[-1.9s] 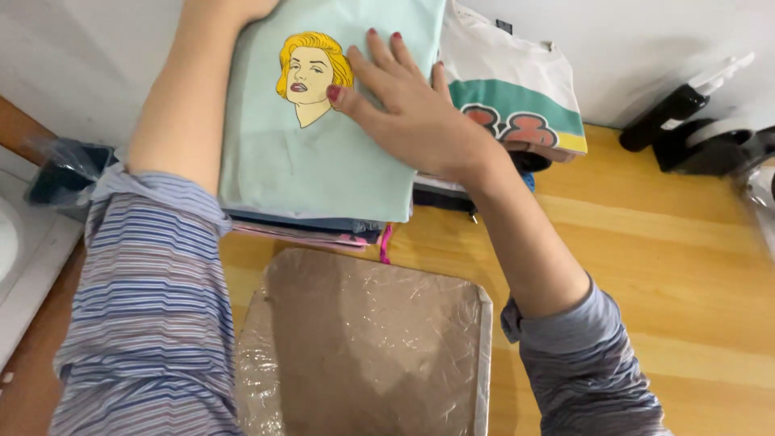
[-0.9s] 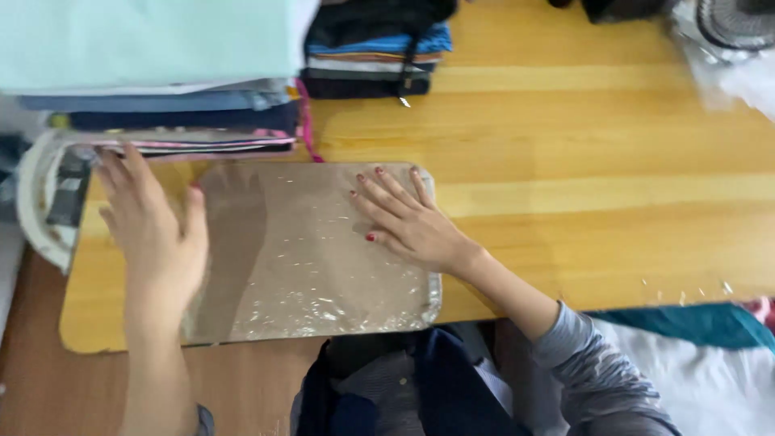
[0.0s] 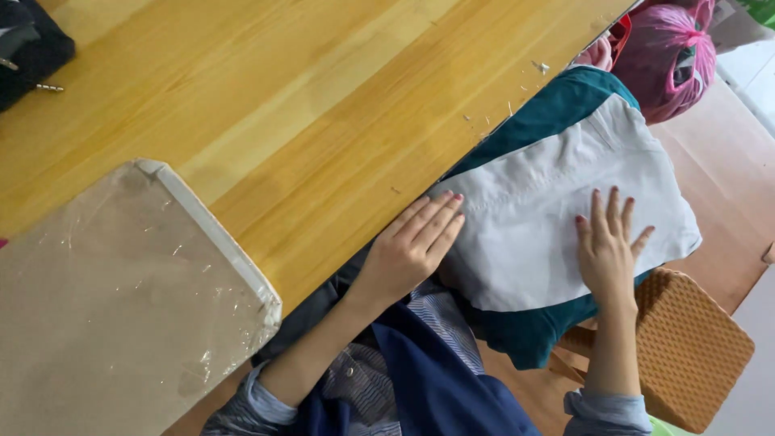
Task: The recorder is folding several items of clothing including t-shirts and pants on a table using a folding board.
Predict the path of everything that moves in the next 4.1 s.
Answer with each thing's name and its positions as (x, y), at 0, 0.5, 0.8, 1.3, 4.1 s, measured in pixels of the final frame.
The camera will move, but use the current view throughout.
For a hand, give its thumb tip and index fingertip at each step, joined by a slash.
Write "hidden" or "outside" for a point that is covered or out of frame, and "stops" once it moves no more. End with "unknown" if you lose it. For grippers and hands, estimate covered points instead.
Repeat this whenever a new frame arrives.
white pants: (563, 212) (560, 209) (556, 215) (545, 217) (22, 146)
left hand: (446, 241)/(459, 217) (443, 229)/(425, 204) (431, 246)/(411, 221) (419, 273)/(412, 253) outside
right hand: (581, 221)/(595, 192) (612, 225)/(621, 202) (616, 229)/(625, 206) (604, 216)/(622, 197) (534, 4)/outside

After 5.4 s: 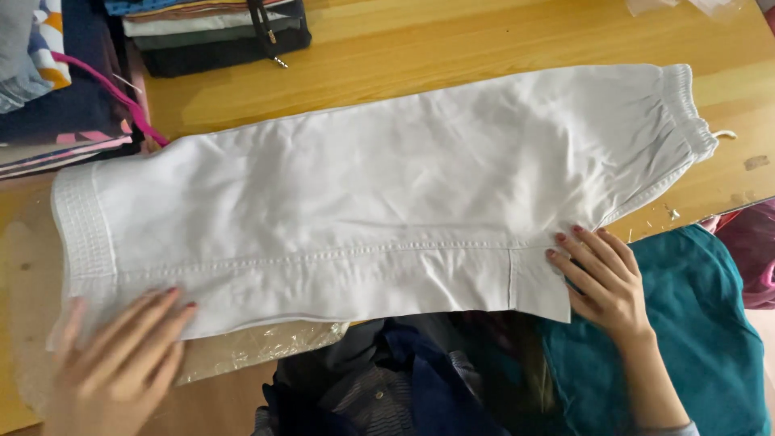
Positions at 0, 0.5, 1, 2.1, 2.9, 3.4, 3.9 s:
plastic-wrapped brown folding board: (230, 351) (230, 351) (230, 351) (230, 351) (127, 377) hidden hidden
white pants: (375, 206) (382, 205) (389, 190) (386, 186) (383, 198) stops
left hand: (176, 338)/(180, 306) (352, 310)/(359, 295) (344, 256)/(334, 247) (510, 249)/(503, 208) (366, 350)/(380, 315) unknown
right hand: (567, 269)/(557, 252) (565, 252)/(565, 242) (568, 210)/(581, 204) (559, 216)/(576, 220) (513, 216)/(521, 180) (506, 210)/(515, 176) (499, 209)/(511, 174)

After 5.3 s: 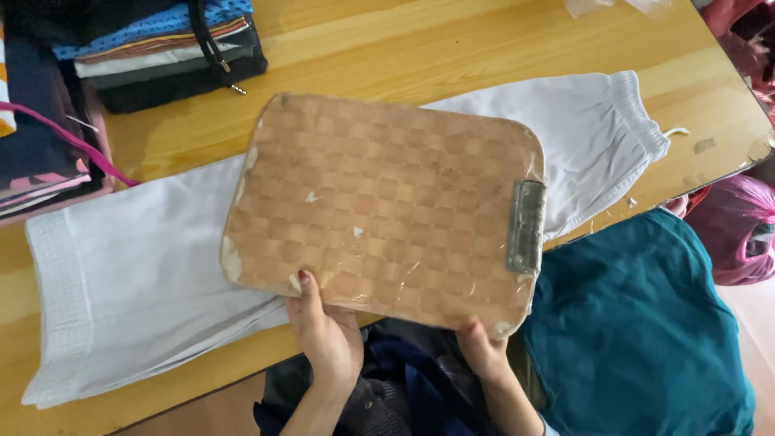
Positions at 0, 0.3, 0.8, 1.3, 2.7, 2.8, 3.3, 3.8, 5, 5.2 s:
plastic-wrapped brown folding board: (383, 212) (499, 168) (549, 175) (555, 166) (452, 150) (369, 141) (240, 250) (229, 257) (271, 243) (272, 245)
white pants: (170, 272) (286, 232) (321, 221) (326, 214) (244, 243) (234, 247) (388, 210) (397, 207) (476, 177) (479, 175)
left hand: (307, 280)/(303, 257) (418, 277)/(382, 229) (443, 284)/(419, 235) (472, 278)/(447, 221) (98, 368)/(93, 351) (93, 366)/(88, 350) (91, 372)/(84, 355) (52, 379)/outside (221, 365)/(212, 306) (221, 356)/(214, 298)
right hand: (474, 326)/(481, 284) (607, 255)/(605, 223) (671, 201)/(659, 180) (646, 201)/(664, 179) (516, 198)/(502, 180) (402, 229)/(392, 184) (216, 340)/(134, 326) (235, 336)/(179, 271) (354, 263)/(358, 208) (355, 335)/(336, 255)

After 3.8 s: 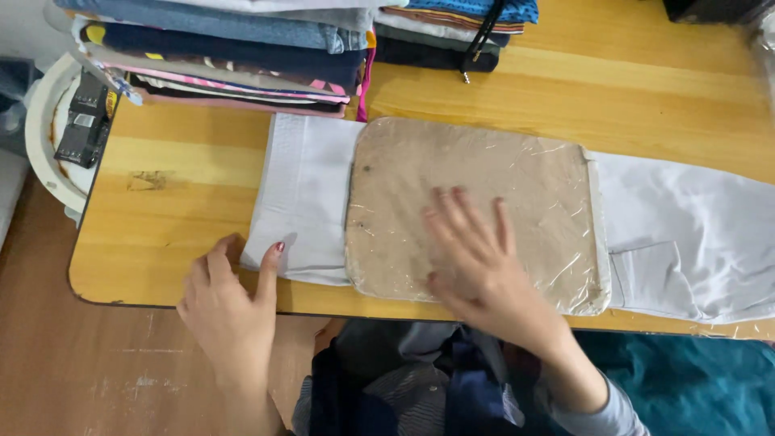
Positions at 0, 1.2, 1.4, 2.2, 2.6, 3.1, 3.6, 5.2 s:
plastic-wrapped brown folding board: (476, 214) (491, 217) (494, 219) (593, 207) (489, 217) (487, 211) (521, 212) (192, 260)
white pants: (678, 236) (703, 238) (701, 236) (385, 192) (713, 238) (713, 238) (749, 240) (560, 221)
left hand: (277, 249)/(232, 239) (402, 300)/(415, 247) (401, 292)/(419, 241) (402, 277)/(405, 219) (363, 233)/(343, 182) (380, 235)/(361, 181) (423, 235)/(399, 176) (101, 379)/(67, 366)
right hand: (438, 281)/(435, 208) (548, 265)/(575, 219) (524, 328)/(539, 251) (657, 293)/(653, 282) (565, 293)/(552, 271) (754, 315)/outside outside (490, 319)/(501, 246)

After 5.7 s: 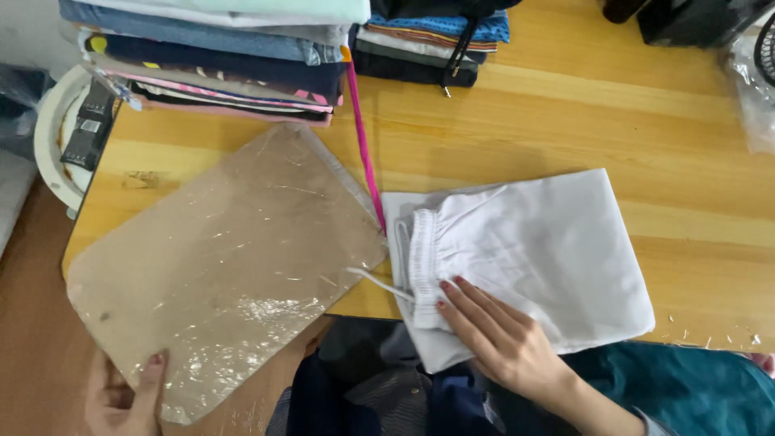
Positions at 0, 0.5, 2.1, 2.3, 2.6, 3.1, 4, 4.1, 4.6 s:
plastic-wrapped brown folding board: (228, 269) (380, 258) (421, 170) (421, 170) (421, 170) (421, 170) (643, 224) (714, 227) (757, 233)
white pants: (521, 264) (633, 179) outside outside outside outside outside stops
left hand: (147, 361)/(99, 337) (323, 333)/(269, 277) outside outside outside outside (402, 134)/(390, 131) (394, 140)/(381, 138) (168, 77)/(179, 54)
right hand: (476, 331)/(451, 291) (656, 310)/(648, 252) outside outside outside outside (568, 315)/(582, 253) (641, 293)/(654, 245) (598, 60)/(613, 2)

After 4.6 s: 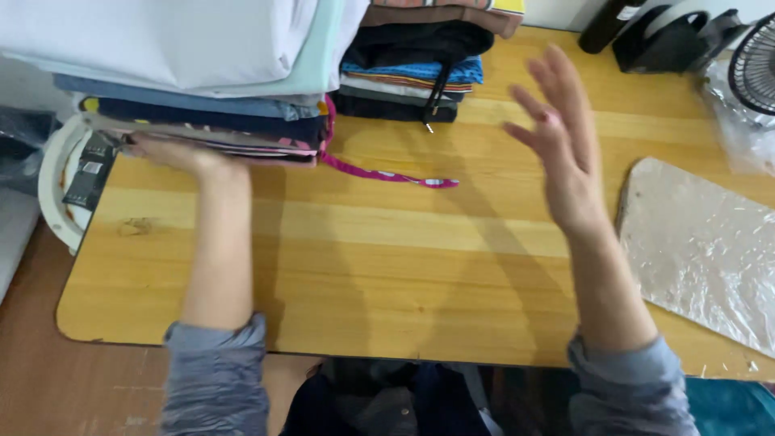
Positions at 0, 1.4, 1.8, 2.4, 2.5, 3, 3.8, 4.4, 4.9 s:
pink fabric strap: (369, 173) (369, 173) (389, 172) (434, 149) stops
blue and purple patterned garment: hidden hidden hidden hidden hidden (584, 401) (584, 401) (568, 410) (610, 415)
left hand: (121, 137)/(138, 109) (390, 151)/(323, 124) (468, 290)/(445, 243) outside/(569, 425) (557, 415)/(559, 398) (526, 381)/(529, 348) (536, 349)/(542, 338) (507, 380)/(530, 358) (613, 408)/(603, 413)
right hand: (548, 116)/(561, 55) (328, 126)/(347, 70) (474, 284)/(475, 238) (604, 427)/(661, 410) outside/(641, 421) outside/(650, 429) outside outside outside

